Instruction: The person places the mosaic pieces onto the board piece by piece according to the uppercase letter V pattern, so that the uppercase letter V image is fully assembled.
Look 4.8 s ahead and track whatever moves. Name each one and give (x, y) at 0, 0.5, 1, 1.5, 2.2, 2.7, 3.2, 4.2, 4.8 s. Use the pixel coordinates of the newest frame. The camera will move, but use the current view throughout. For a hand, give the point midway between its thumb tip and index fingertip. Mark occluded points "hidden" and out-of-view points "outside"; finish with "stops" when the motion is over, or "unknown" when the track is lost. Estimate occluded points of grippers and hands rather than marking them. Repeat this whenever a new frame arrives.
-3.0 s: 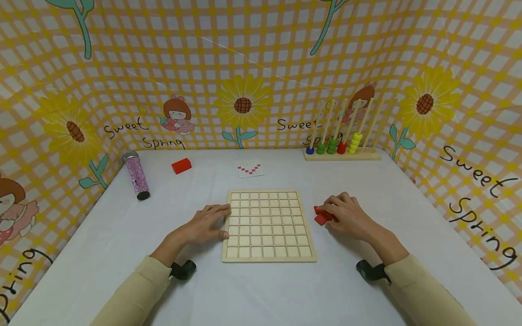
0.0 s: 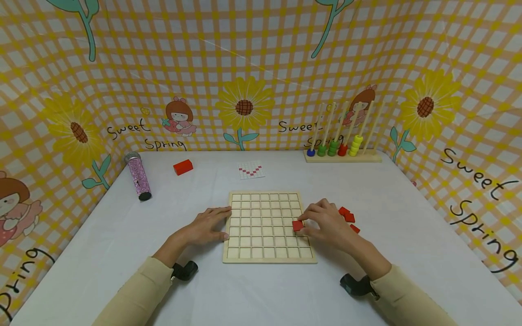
red square mosaic tile: (298, 225) (289, 229) (282, 232) (276, 236) (270, 239) stops
right hand: (311, 226) (304, 228) (297, 232) (290, 236) (285, 239) (284, 240) (283, 240) (290, 233) (303, 223)

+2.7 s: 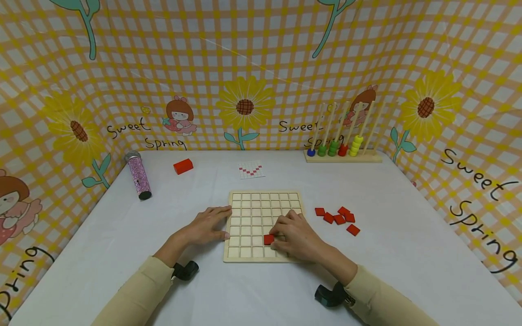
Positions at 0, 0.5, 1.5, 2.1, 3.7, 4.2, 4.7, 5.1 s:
right hand: (284, 240) (284, 240) (291, 232) (303, 223) (327, 210) (331, 211) (335, 211) (336, 211)

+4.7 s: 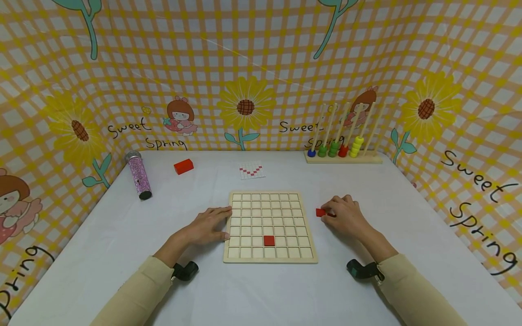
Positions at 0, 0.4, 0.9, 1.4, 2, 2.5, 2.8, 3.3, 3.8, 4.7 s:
red square mosaic tile: (321, 213) (320, 213) (319, 213) (314, 211) (304, 213) (293, 217) (286, 221) (276, 224) (268, 226) (258, 228)
right hand: (335, 212) (336, 212) (335, 211) (331, 210) (320, 213) (308, 217) (302, 220) (291, 224) (283, 226) (274, 228)

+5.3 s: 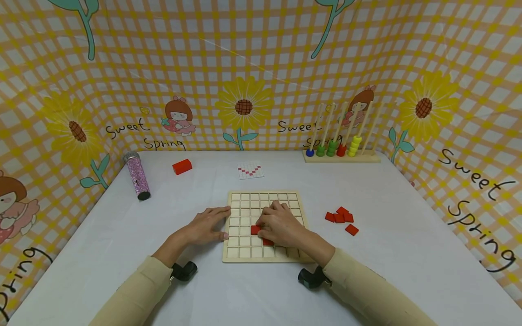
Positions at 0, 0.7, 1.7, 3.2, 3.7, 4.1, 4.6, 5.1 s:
right hand: (271, 229) (272, 229) (283, 224) (333, 223) (348, 225) (358, 227) (364, 230) (366, 231)

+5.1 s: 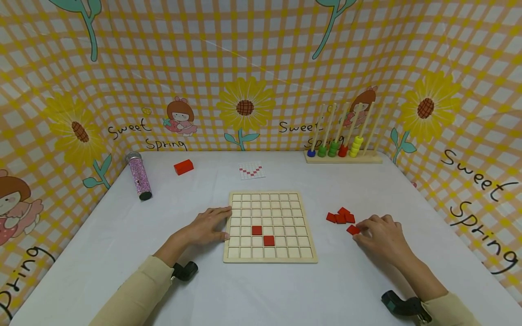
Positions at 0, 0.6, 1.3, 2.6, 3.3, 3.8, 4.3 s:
red square mosaic tile: (353, 230) (352, 230) (340, 226) (294, 222) (273, 222) (262, 221) (253, 221)
right hand: (368, 232) (368, 231) (356, 227) (310, 222) (288, 222) (278, 220) (269, 220)

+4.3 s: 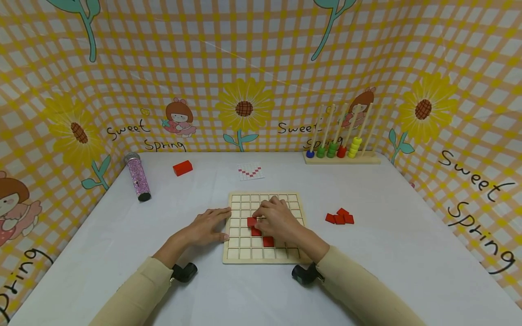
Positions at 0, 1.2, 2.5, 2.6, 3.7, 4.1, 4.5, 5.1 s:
right hand: (269, 220) (262, 221) (266, 217) (267, 217) (302, 216) (318, 215) (334, 214) (355, 216)

